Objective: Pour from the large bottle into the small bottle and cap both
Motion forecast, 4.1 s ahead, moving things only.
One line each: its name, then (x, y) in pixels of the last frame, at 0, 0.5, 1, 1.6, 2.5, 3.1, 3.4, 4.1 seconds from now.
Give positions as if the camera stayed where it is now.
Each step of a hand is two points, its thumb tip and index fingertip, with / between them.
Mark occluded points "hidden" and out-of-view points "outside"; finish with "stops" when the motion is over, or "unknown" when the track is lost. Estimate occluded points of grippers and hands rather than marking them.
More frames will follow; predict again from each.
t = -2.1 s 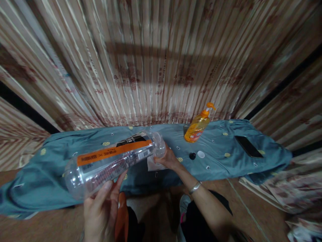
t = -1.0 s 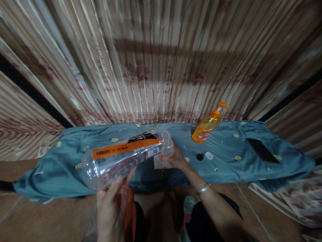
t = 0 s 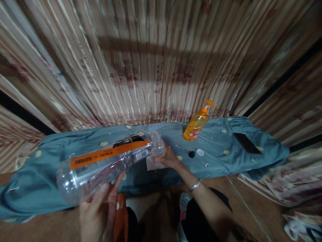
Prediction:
left hand: (109, 175)/(95, 163) (110, 175)/(98, 165) (108, 174)/(98, 166) (107, 174)/(101, 169) (106, 172)/(98, 167) (106, 174)/(103, 172) (107, 173)/(103, 165) (106, 173)/(103, 166)

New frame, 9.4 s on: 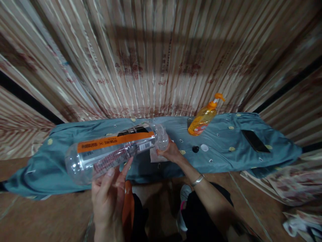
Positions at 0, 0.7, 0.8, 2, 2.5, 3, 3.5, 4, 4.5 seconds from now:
left hand: (115, 163)/(110, 158) (116, 163)/(110, 160) (116, 163)/(110, 161) (116, 164)/(111, 165) (116, 163)/(111, 161) (116, 162)/(110, 156) (116, 162)/(111, 158) (116, 162)/(111, 157) (116, 163)/(111, 160)

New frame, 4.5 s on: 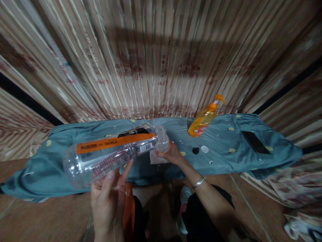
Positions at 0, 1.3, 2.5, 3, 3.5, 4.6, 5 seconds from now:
right hand: (157, 152)/(158, 139) (157, 152)/(158, 143) (157, 152)/(158, 145) (157, 152)/(158, 147) (157, 152)/(158, 149) (156, 152)/(157, 146) (156, 152)/(158, 142)

